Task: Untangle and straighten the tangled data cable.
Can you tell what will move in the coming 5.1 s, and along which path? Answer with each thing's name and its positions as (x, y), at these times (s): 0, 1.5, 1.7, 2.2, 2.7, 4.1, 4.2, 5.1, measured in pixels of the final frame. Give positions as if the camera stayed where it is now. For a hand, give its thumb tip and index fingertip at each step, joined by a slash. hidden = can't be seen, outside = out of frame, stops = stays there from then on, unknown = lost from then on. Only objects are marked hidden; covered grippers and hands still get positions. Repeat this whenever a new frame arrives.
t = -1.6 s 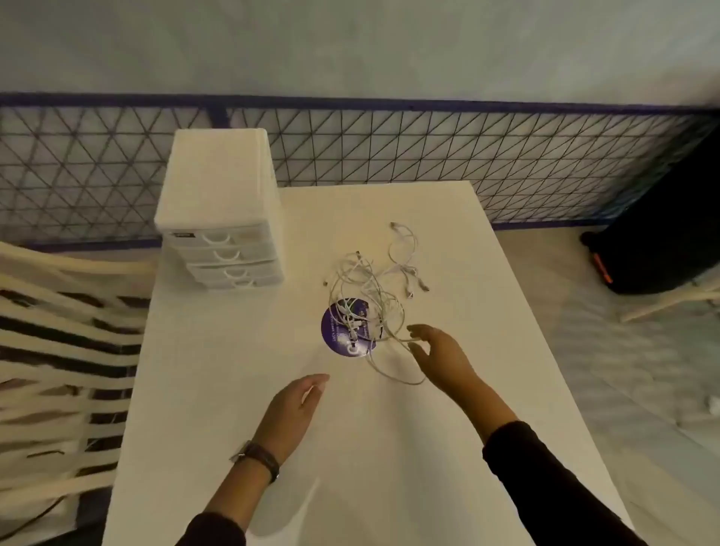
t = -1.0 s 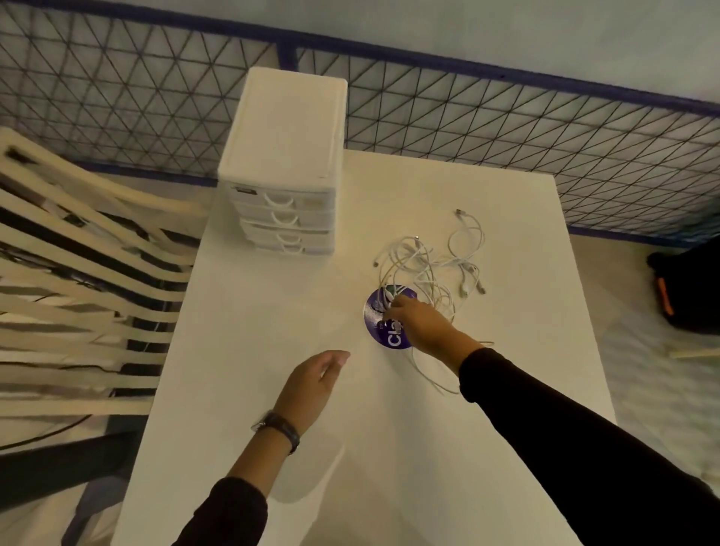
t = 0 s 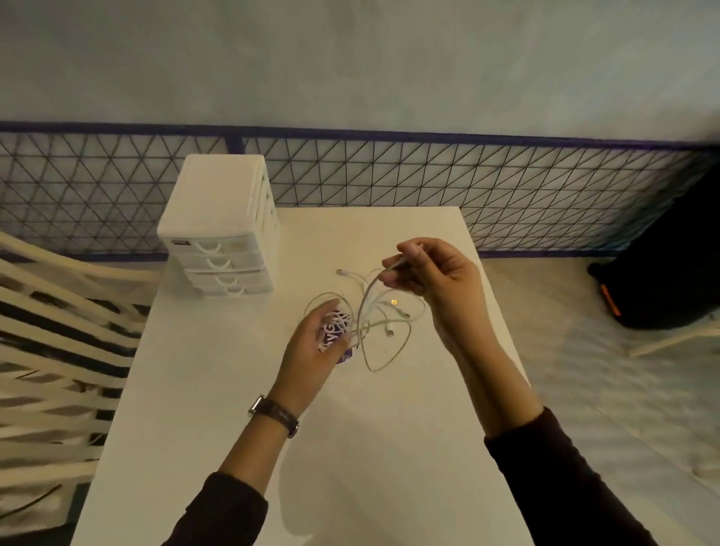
bunch of white USB data cables: (369, 313) (349, 380) (343, 374) (326, 375) (329, 383) (326, 375) (326, 373) (323, 381)
left hand: (350, 335)/(343, 304) (354, 332)/(349, 332) (319, 321)/(342, 321) (294, 323)/(305, 324) (333, 318)/(340, 318) (324, 299)/(334, 303) (325, 302)/(329, 302) (336, 301)/(335, 263)
right hand: (408, 245)/(399, 247) (429, 287)/(419, 281) (454, 281)/(445, 274) (464, 313)/(457, 312) (382, 327)/(371, 321) (342, 299)/(324, 270) (339, 298)/(327, 291) (346, 301)/(334, 313)

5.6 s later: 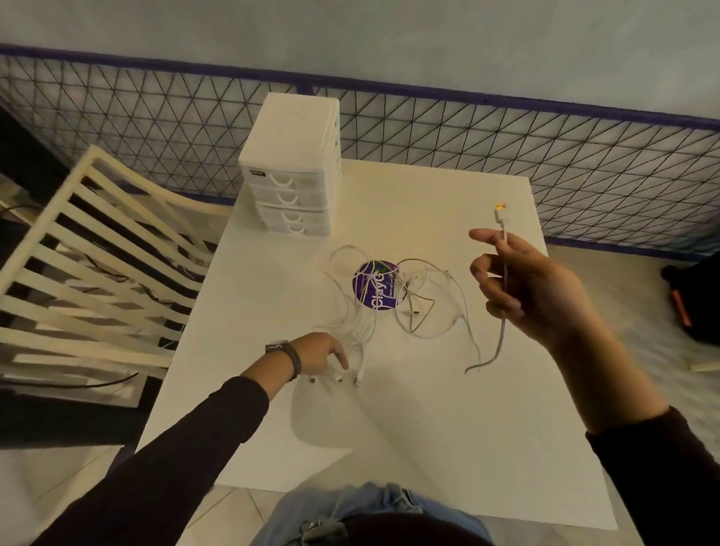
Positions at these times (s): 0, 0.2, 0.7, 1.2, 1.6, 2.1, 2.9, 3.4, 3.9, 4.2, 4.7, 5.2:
bunch of white USB data cables: (388, 306) (382, 304) (380, 302) (386, 297) (403, 289) (398, 281) (395, 305) (386, 309) (383, 307) (399, 315) (394, 315) (392, 309)
left hand: (318, 359)/(347, 364) (315, 364)/(336, 367) (344, 380)/(354, 381) (376, 374)/(372, 371) (427, 300)/(433, 315) (421, 272)/(425, 291) (408, 284)/(396, 315) (369, 271)/(343, 283) (384, 228)/(377, 249) (431, 209)/(413, 233) (413, 209)/(391, 230) (280, 178)/(256, 208)
right hand: (494, 240)/(467, 234) (490, 282)/(474, 254) (469, 312)/(451, 294) (470, 340)/(451, 329) (447, 301)/(428, 310) (420, 277)/(392, 274) (504, 222)/(489, 236) (611, 265)/(590, 278) (502, 270)/(487, 287) (458, 215)/(439, 216) (431, 216)/(430, 244) (586, 209)/(570, 233)

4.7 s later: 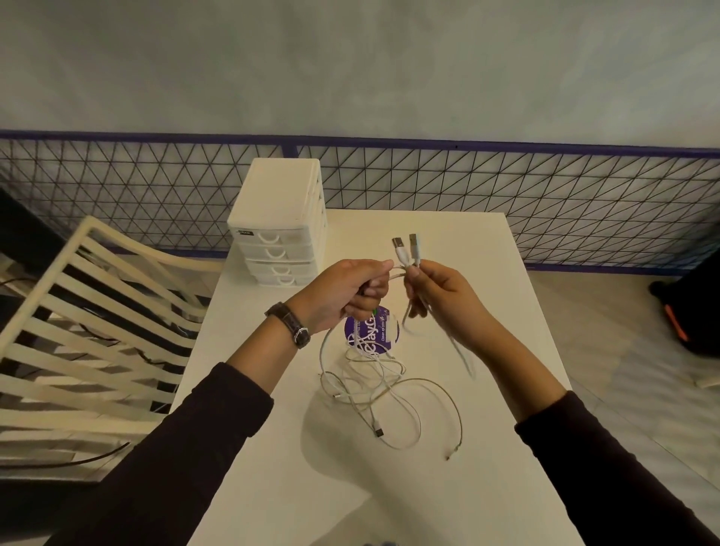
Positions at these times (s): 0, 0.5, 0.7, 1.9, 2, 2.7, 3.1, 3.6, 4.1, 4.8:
bunch of white USB data cables: (380, 366) (380, 358) (379, 365) (388, 362) (384, 359) (378, 353) (380, 356) (394, 368) (359, 371) (354, 353)
left hand: (389, 262)/(370, 284) (264, 242)/(243, 271) (271, 243)/(273, 261) (382, 416)/(385, 414) (396, 410)/(393, 410) (387, 332)/(394, 329) (383, 336)/(396, 326) (401, 347)/(405, 368) (338, 297)/(322, 324) (415, 65)/(391, 105)
right hand: (407, 267)/(408, 293) (550, 247)/(540, 271) (519, 263)/(508, 285) (456, 378)/(441, 390) (454, 377)/(438, 384) (388, 345)/(380, 362) (386, 341)/(373, 346) (461, 282)/(450, 286) (500, 292)/(489, 302) (493, 287)/(487, 297)

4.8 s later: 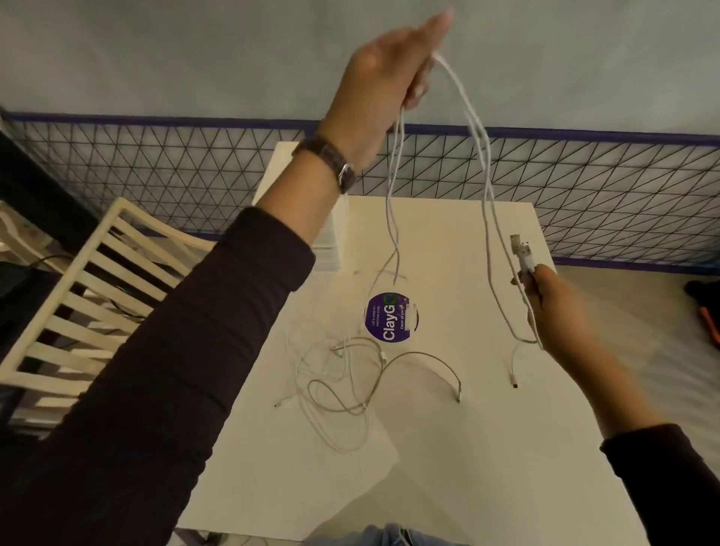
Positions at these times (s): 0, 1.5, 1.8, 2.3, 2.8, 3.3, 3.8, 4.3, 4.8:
bunch of white USB data cables: (377, 338) (388, 348) (406, 347) (396, 364) (403, 369) (436, 358) (427, 356) (426, 377) (420, 386)
left hand: (457, 37)/(429, 79) (396, 398)/(409, 392) (403, 366)/(407, 354) (408, 405)/(422, 410) (383, 354)/(379, 352) (434, 356)/(447, 350) (439, 282)/(435, 253) (433, 303)/(435, 282) (365, 303)/(367, 296)
right hand: (522, 278)/(515, 287) (512, 296)/(496, 298) (522, 286)/(507, 285) (520, 301)/(503, 300) (514, 310)/(497, 311) (557, 300)/(541, 292) (437, 293)/(417, 296) (439, 303)/(429, 320) (458, 285)/(450, 296)

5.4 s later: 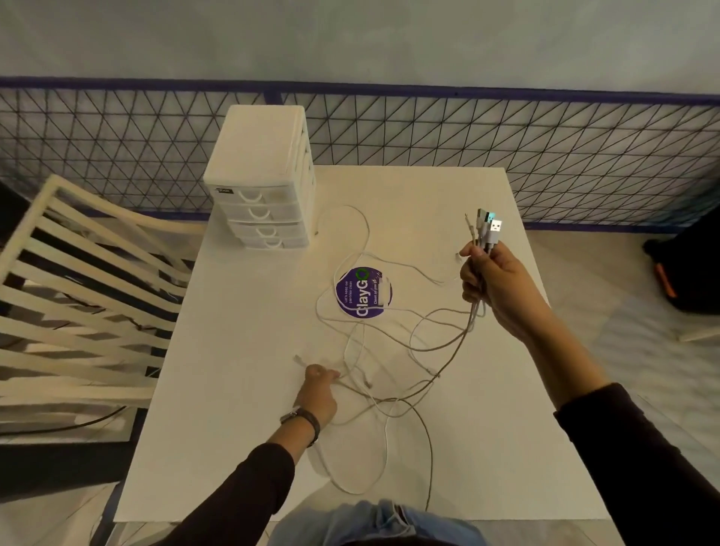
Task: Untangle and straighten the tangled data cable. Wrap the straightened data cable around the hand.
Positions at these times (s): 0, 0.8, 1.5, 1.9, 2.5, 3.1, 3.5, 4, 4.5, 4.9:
bunch of white USB data cables: (399, 355) (422, 327) (394, 340) (389, 342) (403, 334) (390, 335) (417, 320) (406, 314) (407, 319) (403, 331)
left hand: (328, 399)/(339, 373) (218, 345)/(209, 338) (264, 357)/(274, 337) (309, 336)/(308, 327) (320, 218)/(310, 202) (164, 113)/(173, 92) (364, 249)/(367, 238) (408, 271)/(407, 258) (399, 263)/(420, 267) (419, 250)/(450, 264)
right hand: (475, 246)/(460, 256) (479, 202)/(476, 203) (419, 255)/(412, 260) (415, 277)/(406, 286) (424, 302)/(414, 313) (466, 292)/(458, 301) (435, 263)/(421, 271) (405, 267)/(390, 273) (399, 270)/(392, 298) (384, 285)/(391, 332)

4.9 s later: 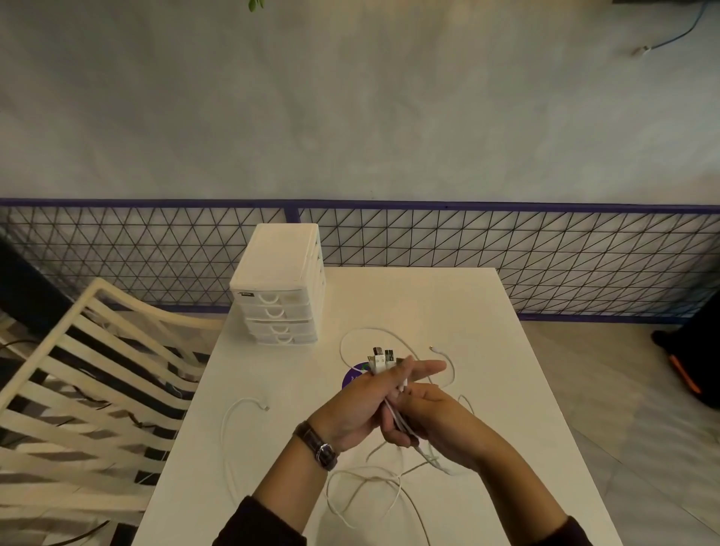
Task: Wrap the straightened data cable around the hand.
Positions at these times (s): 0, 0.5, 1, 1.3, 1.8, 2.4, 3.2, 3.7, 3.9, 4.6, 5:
bunch of white USB data cables: (403, 430) (403, 431) (399, 441) (403, 433) (402, 432) (401, 417) (376, 409) (384, 406) (380, 406) (378, 398) (418, 354)
left hand: (413, 354)/(442, 365) (403, 350)/(420, 343) (405, 367)/(428, 365) (386, 352)/(411, 365) (395, 352)/(423, 350) (336, 326)/(351, 345) (305, 313)/(322, 332) (334, 322)/(345, 342) (310, 311)/(322, 325) (270, 293)/(289, 299) (248, 274)/(262, 279)
right hand: (384, 385)/(391, 431) (386, 381)/(372, 412) (376, 396)/(366, 423) (379, 387)/(380, 421) (372, 386)/(386, 434) (370, 379)/(379, 406) (331, 366)/(340, 395) (357, 377)/(367, 398) (363, 387)/(374, 405) (372, 389)/(388, 408) (413, 330)/(415, 350)

